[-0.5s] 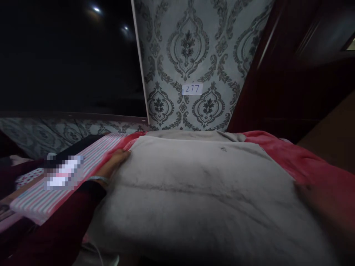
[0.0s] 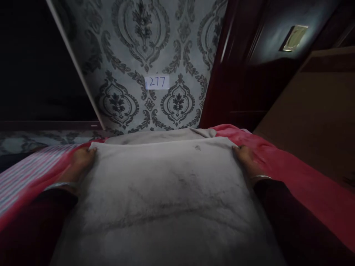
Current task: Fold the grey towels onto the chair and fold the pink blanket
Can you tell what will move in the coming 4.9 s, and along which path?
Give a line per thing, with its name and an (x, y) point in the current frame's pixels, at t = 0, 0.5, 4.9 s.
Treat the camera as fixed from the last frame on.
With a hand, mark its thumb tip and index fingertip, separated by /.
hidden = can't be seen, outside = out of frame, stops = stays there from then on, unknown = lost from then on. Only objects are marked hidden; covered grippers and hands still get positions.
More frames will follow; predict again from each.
grey towel: (165, 207) (164, 206) (172, 223)
left hand: (96, 148)/(91, 154) (99, 148)/(94, 147) unknown
right hand: (234, 147)/(237, 151) (232, 146)/(234, 144) (247, 168)/(247, 162)

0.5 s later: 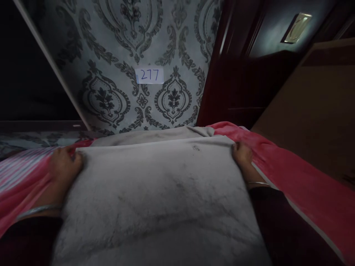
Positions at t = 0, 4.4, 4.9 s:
grey towel: (160, 214) (168, 241) (168, 241)
right hand: (231, 145)/(233, 143) (248, 169)/(247, 161) (215, 256)/(205, 224)

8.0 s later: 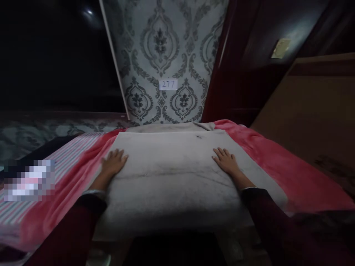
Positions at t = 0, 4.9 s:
left hand: (127, 155)/(124, 151) (136, 169)/(135, 159)
right hand: (213, 157)/(213, 150) (214, 169)/(212, 161)

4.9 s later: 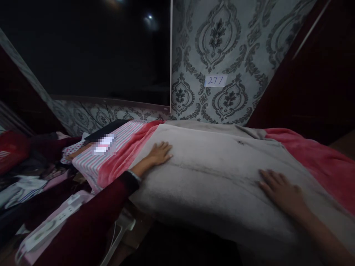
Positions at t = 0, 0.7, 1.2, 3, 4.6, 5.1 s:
grey towel: (214, 176) (214, 176) (214, 176) (214, 176) (197, 167) (199, 169)
left hand: (170, 156)/(170, 147) (170, 133)/(169, 129) (167, 128)/(162, 124) unknown
right hand: (255, 179)/(253, 171) (253, 178)/(251, 165) (259, 165)/(259, 157) (284, 167)/(285, 161) (352, 208)/(342, 203) (354, 203)/(344, 199)

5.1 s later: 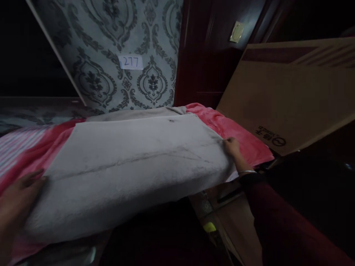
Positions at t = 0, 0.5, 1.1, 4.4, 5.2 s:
grey towel: (143, 161) (153, 160) (149, 159) (149, 163) (154, 175)

